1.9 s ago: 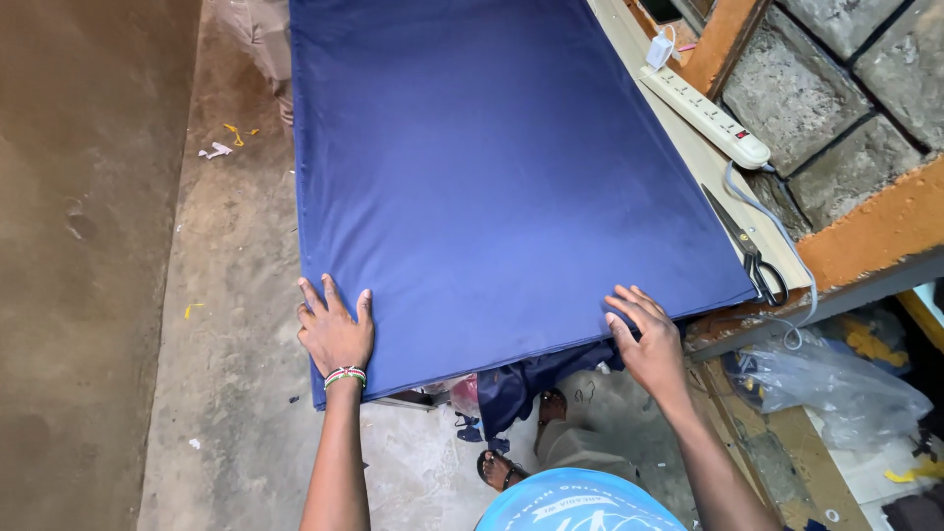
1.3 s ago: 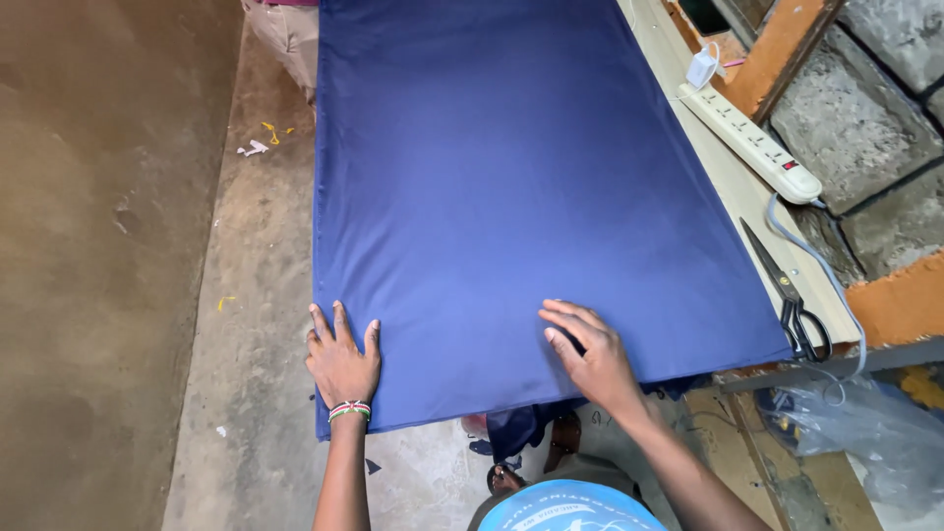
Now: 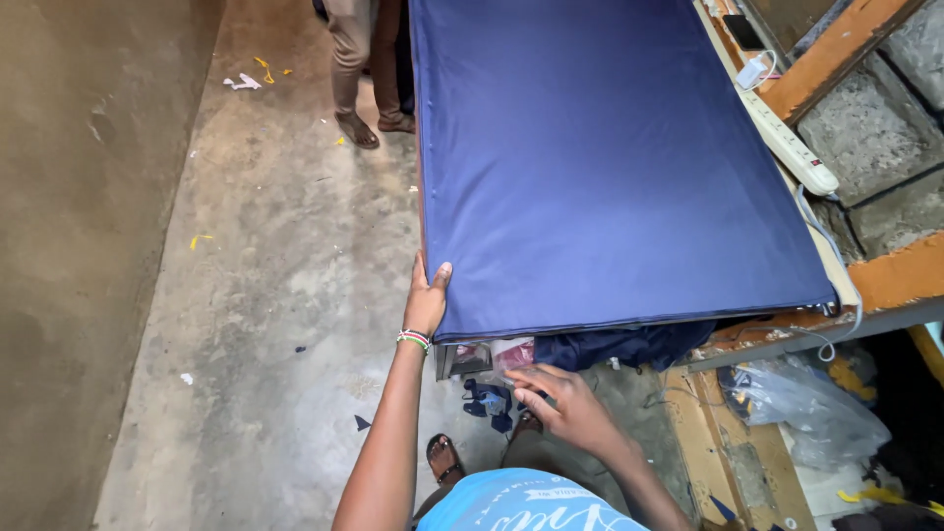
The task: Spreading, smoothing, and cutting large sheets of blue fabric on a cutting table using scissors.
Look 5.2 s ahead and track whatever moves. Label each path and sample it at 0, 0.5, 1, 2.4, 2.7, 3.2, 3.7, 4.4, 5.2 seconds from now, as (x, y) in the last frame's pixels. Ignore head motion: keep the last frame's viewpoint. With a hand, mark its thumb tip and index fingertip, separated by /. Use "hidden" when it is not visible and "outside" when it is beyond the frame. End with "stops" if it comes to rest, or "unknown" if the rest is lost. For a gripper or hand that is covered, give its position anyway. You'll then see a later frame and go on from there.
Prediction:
navy blue fabric sheet: hidden hidden hidden outside outside (46, 435) (177, 430) (111, 436) (230, 403)
left hand: (445, 267)/(418, 254) (445, 265)/(442, 260) (444, 266)/(444, 270) (187, 378)/(215, 375) outside/(84, 251) (318, 500)/(308, 438) (314, 463)/(328, 480) outside (350, 433)/(307, 405)
right hand: (519, 396)/(506, 376) (528, 415)/(511, 399) (587, 386)/(571, 366) (320, 503)/(314, 460) (414, 171)/(396, 145) (270, 407)/(276, 398) (289, 489)/(310, 453) outside/(425, 530) outside

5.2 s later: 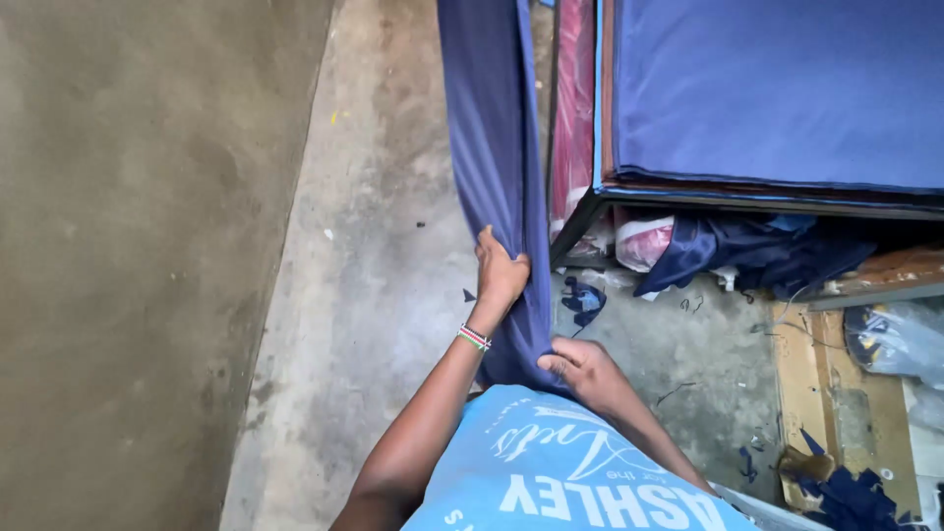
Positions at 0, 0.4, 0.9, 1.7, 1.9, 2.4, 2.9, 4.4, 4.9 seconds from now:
navy blue fabric sheet: (499, 162) (532, 147) (528, 108) (549, 159) (500, 175) (580, 153) (562, 187) (264, 222) (277, 189)
left hand: (525, 253)/(489, 226) (522, 298)/(516, 286) (537, 253)/(533, 244) (494, 273)/(496, 279) (311, 273)/(310, 284) (541, 284)/(552, 284) (534, 297)/(543, 300) unknown
right hand: (540, 359)/(555, 372) (556, 308)/(556, 307) (545, 299)/(553, 305) (575, 314)/(583, 322) (693, 285)/(691, 285) (562, 306)/(561, 303) (548, 316)/(545, 312) (482, 275)/(460, 292) (496, 317)/(484, 315)

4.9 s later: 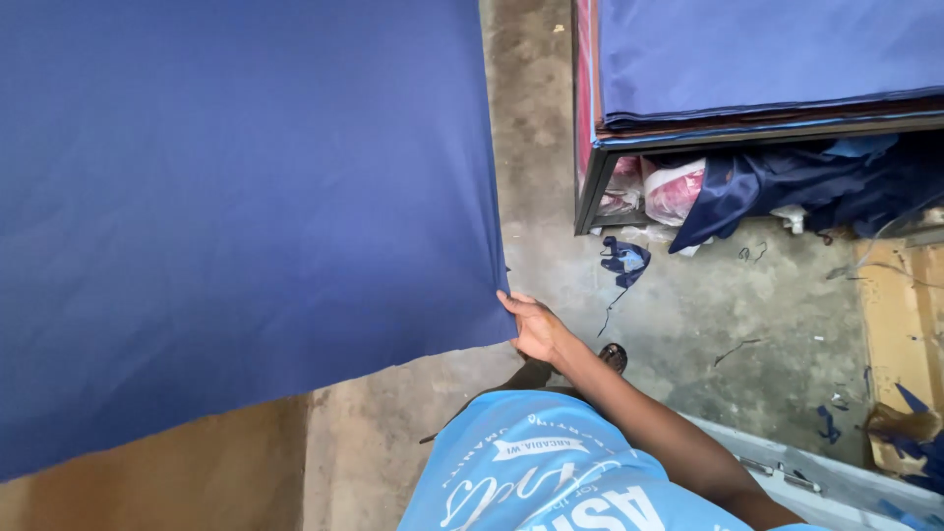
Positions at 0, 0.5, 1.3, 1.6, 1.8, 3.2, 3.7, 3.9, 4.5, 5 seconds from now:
navy blue fabric sheet: (251, 199) (345, 106) outside outside outside outside outside outside outside outside
right hand: (497, 297)/(486, 296) (646, 205)/(659, 228) outside outside outside outside outside outside (820, 58)/(830, 14) (829, 64)/(865, 25)

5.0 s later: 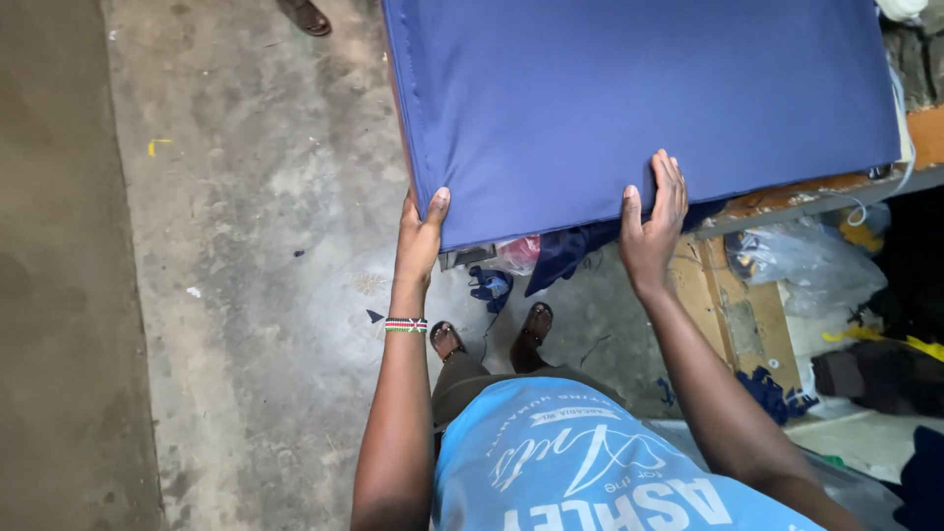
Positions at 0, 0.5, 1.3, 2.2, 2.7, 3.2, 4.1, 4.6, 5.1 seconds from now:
navy blue fabric sheet: (634, 103) (621, 131) (600, 121) (594, 36) (593, 54) (594, 36) (552, 57) (553, 48) (564, 51)
black-handled tailor's scissors: (899, 111) (899, 111) (899, 111) (899, 111) (876, 118) (855, 210) (384, 296) (373, 266) (376, 273)
left hand: (451, 186)/(420, 169) (451, 179)/(419, 169) (453, 189)/(423, 173) (418, 209)/(415, 198) (419, 212)/(417, 209) (449, 229)/(465, 190) (427, 225)/(445, 205) (433, 227)/(450, 205) (431, 242)/(448, 207)
right hand: (629, 190)/(651, 157) (496, 250)/(492, 247) (466, 256)/(464, 253) (870, 175)/(883, 160) (859, 170)/(872, 134) (843, 234)/(844, 233) (335, 282)/(333, 295) (330, 249)/(321, 264) (337, 255)/(316, 280)

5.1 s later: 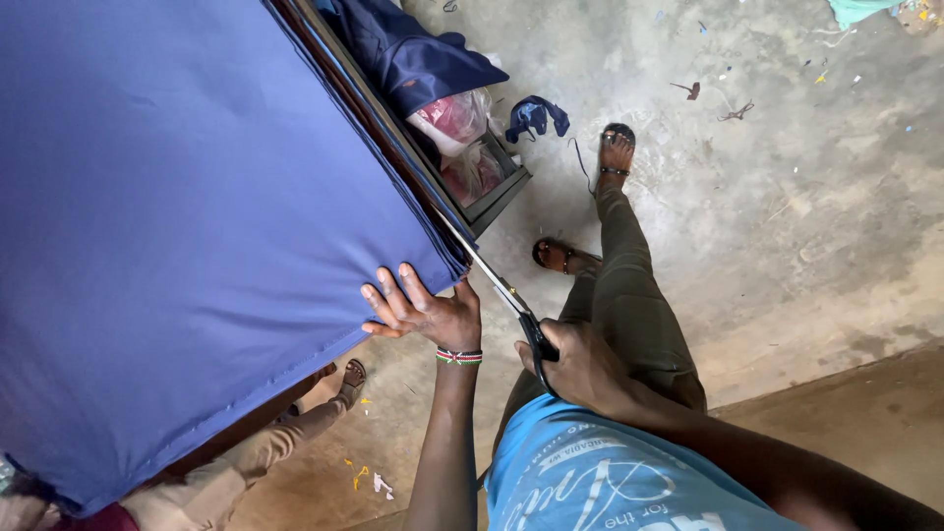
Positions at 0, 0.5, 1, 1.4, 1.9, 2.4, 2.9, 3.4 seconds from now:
navy blue fabric sheet: (192, 214) (184, 217) (177, 215) (170, 215) (164, 203) stops
black-handled tailor's scissors: (516, 302) (504, 290) (492, 275) (486, 269) (473, 256) (467, 246) (465, 235) (481, 196)
left hand: (454, 261)/(401, 267) (452, 259)/(404, 268) (450, 259)/(403, 268) (457, 266)/(401, 270) (466, 280)/(401, 272) (456, 277)/(400, 272) (466, 263)/(401, 272) (444, 266)/(406, 272)
right hand: (512, 352)/(549, 360) (503, 339)/(534, 343) (488, 322)/(520, 322) (484, 312)/(512, 317) (485, 299)/(497, 301) (482, 287)/(498, 289) (483, 273)/(500, 275) (481, 232)/(514, 253)

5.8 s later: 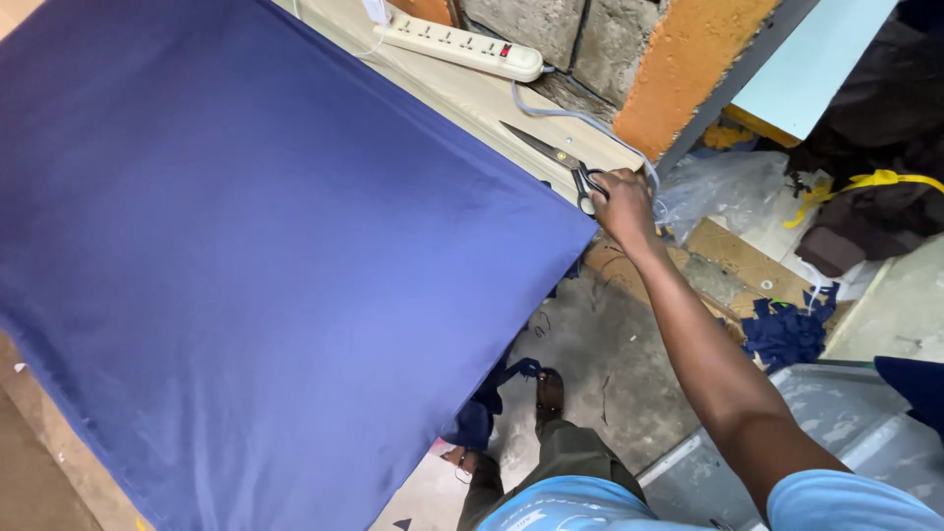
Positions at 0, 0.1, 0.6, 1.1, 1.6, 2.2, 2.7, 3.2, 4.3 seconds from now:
navy blue fabric sheet: hidden hidden outside outside (211, 446) (247, 529) outside (238, 466) (244, 473)
left hand: (251, 500)/(246, 467) (269, 471)/(258, 439) outside/(266, 528) outside outside outside outside outside outside
right hand: (592, 194)/(592, 176) (602, 168)/(602, 157) (592, 277)/(591, 260) outside/(197, 530) outside outside outside outside outside

